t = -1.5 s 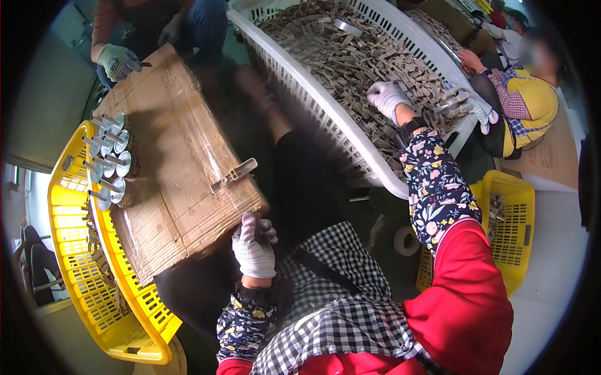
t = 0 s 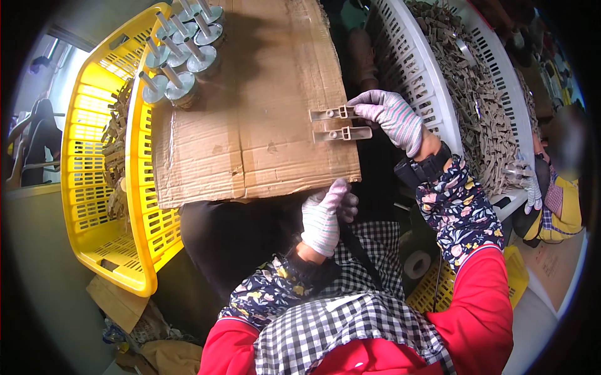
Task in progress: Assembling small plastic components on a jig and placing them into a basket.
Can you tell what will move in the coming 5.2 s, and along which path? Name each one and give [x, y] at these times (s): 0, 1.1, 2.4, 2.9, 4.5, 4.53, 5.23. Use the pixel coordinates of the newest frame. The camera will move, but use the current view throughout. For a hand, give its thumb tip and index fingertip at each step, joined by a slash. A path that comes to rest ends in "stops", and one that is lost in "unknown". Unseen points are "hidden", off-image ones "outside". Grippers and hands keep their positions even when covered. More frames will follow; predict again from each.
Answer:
beige plastic clip: [336, 113] [323, 124] [340, 116] stops
beige plastic clip: hidden hidden [469, 106] [344, 74] [332, 96] [332, 97] [327, 99]
left hand: [341, 183]/[349, 190] [326, 179]/[333, 184] [337, 183]/[342, 188] [342, 187]/[350, 194] unknown
right hand: [356, 108]/[350, 107] [336, 114]/[337, 108] [475, 109]/[475, 106] [357, 83]/[348, 80] [351, 93]/[347, 92] [351, 93]/[347, 91] [337, 91]/[345, 78]

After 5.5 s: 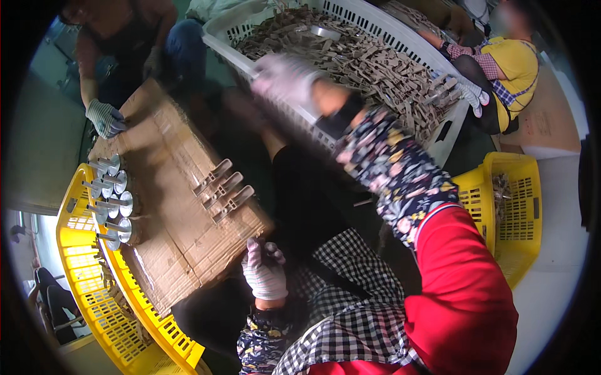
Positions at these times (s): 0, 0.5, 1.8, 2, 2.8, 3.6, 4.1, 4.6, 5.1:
beige plastic clip: hidden hidden [315, 62] [210, 139] [199, 167] stops
beige plastic clip: hidden hidden hidden hidden hidden hidden hidden [383, 81] [193, 144]
left hand: [250, 242]/[260, 241] [259, 243]/[269, 241] [263, 240]/[274, 238] [262, 241]/[275, 241] [264, 243]/[277, 241] [260, 243]/[272, 242] [249, 248]/[259, 246] [259, 243]/[270, 242] [266, 243]/[279, 243]
right hand: [260, 92]/[260, 80] [341, 100]/[345, 92] [332, 76]/[327, 72] [241, 116]/[235, 115] [218, 149]/[218, 150] [212, 159]/[217, 149] [297, 70]/[310, 70] [378, 84]/[384, 82] [209, 131]/[208, 132]

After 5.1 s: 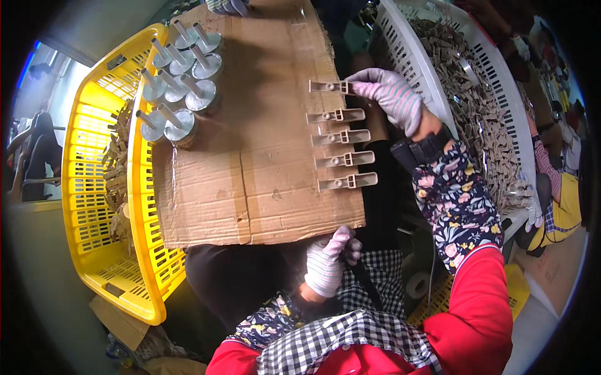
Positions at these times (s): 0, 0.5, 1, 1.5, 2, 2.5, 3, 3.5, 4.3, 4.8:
beige plastic clip: [336, 87] [323, 95] [324, 95] [311, 100] [330, 94] stops
beige plastic clip: hidden hidden hidden hidden hidden hidden hidden [458, 82] [323, 76] [321, 80]
left hand: [345, 230]/[352, 234] [345, 232]/[351, 236] [344, 232]/[350, 237] [336, 232]/[343, 233] [326, 223]/[330, 224] [333, 227]/[338, 229] [336, 224]/[342, 227] [341, 232]/[349, 231] [345, 237]/[352, 237] [345, 237]/[352, 233]
right hand: [353, 85]/[347, 83] [338, 90]/[335, 88] [337, 90]/[335, 87] [329, 95]/[336, 86] [461, 113]/[463, 113] [447, 133]/[453, 132] [453, 126]/[453, 122] [465, 97]/[463, 90] [338, 71]/[334, 70] [333, 76]/[336, 72]

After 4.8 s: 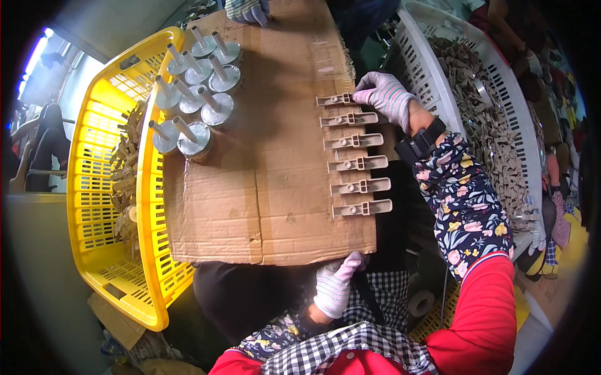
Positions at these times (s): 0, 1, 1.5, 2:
round metal jig with stem: [194, 140] [232, 234] [290, 225] [345, 196]
left hand: [355, 259]/[361, 256] [343, 226]/[358, 213] [360, 244]/[363, 242] [363, 246]/[371, 246]
right hand: [354, 96]/[358, 93] [245, 231]/[231, 203] [313, 227]/[299, 190] [360, 210]/[355, 172]

